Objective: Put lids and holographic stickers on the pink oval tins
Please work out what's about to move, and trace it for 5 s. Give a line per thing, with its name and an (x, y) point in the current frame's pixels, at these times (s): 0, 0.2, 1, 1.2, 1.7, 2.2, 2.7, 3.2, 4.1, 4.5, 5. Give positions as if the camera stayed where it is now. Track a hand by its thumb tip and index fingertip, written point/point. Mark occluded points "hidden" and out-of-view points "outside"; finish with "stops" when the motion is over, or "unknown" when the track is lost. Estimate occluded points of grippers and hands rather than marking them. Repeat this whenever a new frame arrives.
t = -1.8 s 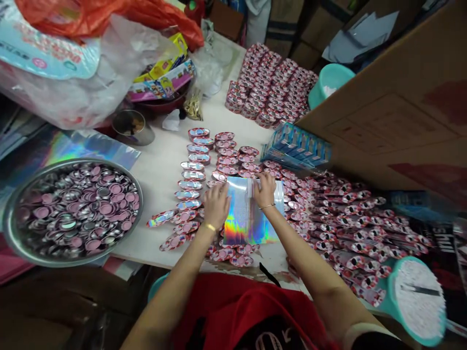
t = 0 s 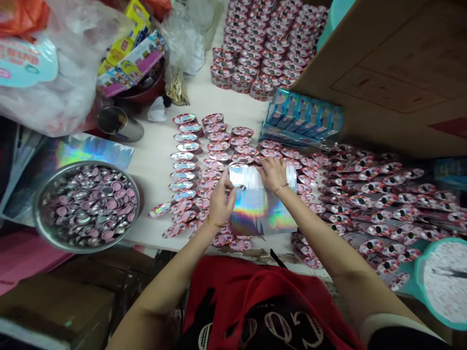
holographic sticker strip: hidden (215, 208) (184, 206) (187, 206) (185, 202) stops
holographic sticker strip: hidden (174, 190) (154, 194) (159, 194) (171, 226) (173, 228) (184, 220) (183, 212) stops
left hand: (236, 188)/(226, 167) (197, 211)/(173, 196) (174, 213)/(155, 202) (176, 212)/(160, 200) (166, 228)/(165, 228) (166, 232)/(166, 234) (176, 222)/(176, 224) (176, 223)/(165, 221) (235, 173)/(237, 169) (235, 188)/(239, 187) (234, 173)/(239, 158)
right hand: (257, 166)/(257, 165) (223, 198)/(223, 197) (187, 204)/(191, 205) (190, 203)/(190, 200) (178, 218)/(185, 220) (179, 224)/(189, 228) (194, 219)/(195, 221) (195, 219)/(194, 213) (241, 168)/(242, 171) stops

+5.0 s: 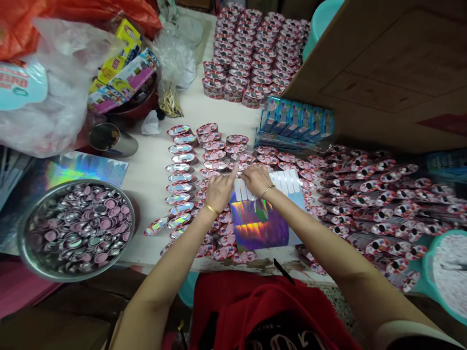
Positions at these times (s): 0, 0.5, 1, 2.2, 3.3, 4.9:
holographic sticker sheet: (267, 210) (266, 206) (266, 209) (266, 209) (266, 209) (283, 235)
holographic sticker strip: hidden (230, 200) (192, 252) (165, 261) (179, 247) hidden
holographic sticker strip: (237, 165) (226, 180) (158, 241) (196, 232) (204, 251) hidden
left hand: (232, 182)/(236, 166) (231, 206)/(224, 186) (183, 258)/(161, 242) (160, 275)/(156, 272) (198, 254)/(196, 255) (240, 205)/(221, 178)
right hand: (241, 174)/(243, 178) (242, 171)/(243, 170) (198, 248)/(203, 252) (194, 242)/(194, 230) (212, 252)/(215, 250) unknown

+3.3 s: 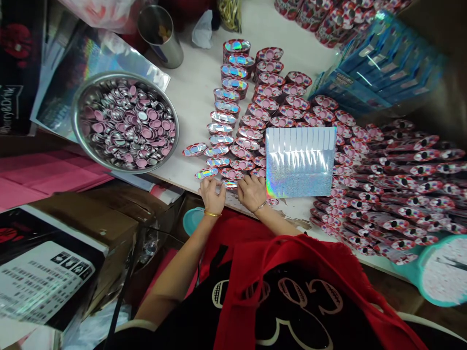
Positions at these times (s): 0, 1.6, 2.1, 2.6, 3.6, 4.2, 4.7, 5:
holographic sticker sheet: (300, 162) (318, 170) (416, 211) outside (306, 191) (297, 180) (291, 176) (294, 174)
holographic sticker strip: hidden hidden hidden hidden hidden hidden (401, 180) (382, 135)
left hand: (223, 184)/(221, 185) (308, 127)/(295, 93) unknown

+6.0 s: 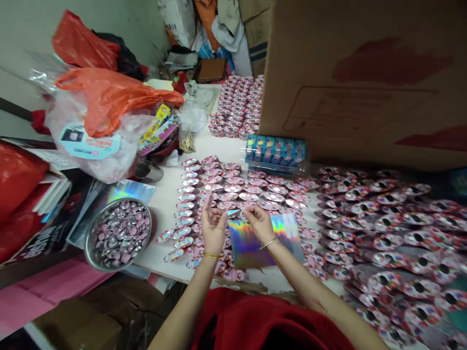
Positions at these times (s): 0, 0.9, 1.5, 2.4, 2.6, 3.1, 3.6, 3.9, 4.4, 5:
holographic sticker sheet: (266, 241) (266, 241) (266, 241) (266, 241) (266, 241) (250, 236) (249, 232) (248, 229) (249, 226) (245, 226)
holographic sticker strip: (233, 212) (207, 160) stops
holographic sticker strip: (212, 193) (193, 150) (203, 161) (211, 167) stops
holographic sticker strip: hidden hidden hidden hidden hidden hidden hidden (254, 215) (262, 198) (205, 185)
left hand: (226, 211)/(210, 197) (201, 164)/(190, 153) (195, 159)/(195, 162) (204, 167)/(198, 161) (242, 196)/(240, 194) (247, 214)/(248, 208) (258, 216)/(263, 212) (254, 221)/(254, 208) (255, 217)/(262, 203) (220, 198)/(207, 187)
right hand: (242, 209)/(245, 215) (212, 156)/(213, 159) (208, 153)/(209, 161) (217, 162)/(216, 157) (236, 173)/(234, 174) (271, 207)/(272, 216) (265, 199)/(269, 208) (266, 197)/(271, 206) (267, 196)/(270, 205) (234, 198)/(236, 205)

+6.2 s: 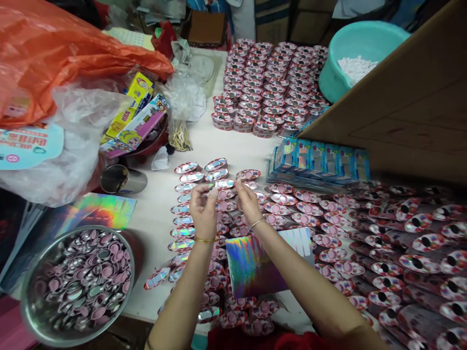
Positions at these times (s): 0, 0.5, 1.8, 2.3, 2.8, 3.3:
holographic sticker sheet: (270, 262) (270, 262) (270, 262) (277, 267) (278, 261) (279, 257)
holographic sticker strip: (209, 185) (236, 187) (249, 174) stops
holographic sticker strip: hidden hidden hidden hidden (294, 272) (287, 230)
left hand: (215, 188)/(210, 187) (230, 185)/(224, 189) (258, 200)/(256, 194) (280, 239)/(281, 233) (292, 278)/(293, 269) (277, 254)/(290, 237)

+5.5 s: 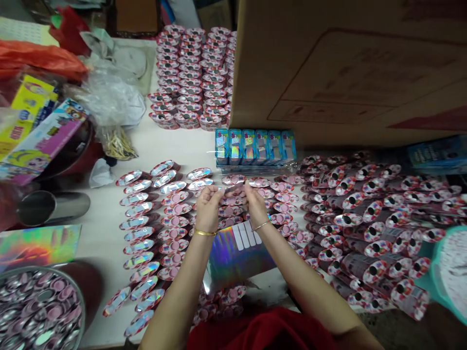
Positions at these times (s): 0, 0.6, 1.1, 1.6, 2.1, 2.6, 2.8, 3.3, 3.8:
holographic sticker sheet: (241, 253) (241, 253) (241, 253) (247, 258) (252, 249) (244, 252) (241, 250) (236, 247) (236, 247)
holographic sticker strip: (232, 189) (233, 180) (236, 179) (236, 179) (236, 179) hidden hidden hidden hidden
holographic sticker strip: hidden hidden hidden hidden hidden hidden (221, 249) (207, 200) (208, 193)
holographic sticker strip: hidden hidden hidden hidden (233, 245) (243, 235) (189, 225) (174, 187) (187, 171)
left hand: (225, 188)/(219, 190) (226, 178)/(224, 180) (228, 203)/(227, 198) (234, 237)/(238, 230) (233, 255)/(233, 242) (234, 256)/(239, 237) (214, 248)/(189, 227) (198, 201)/(175, 187) (199, 195)/(186, 179)

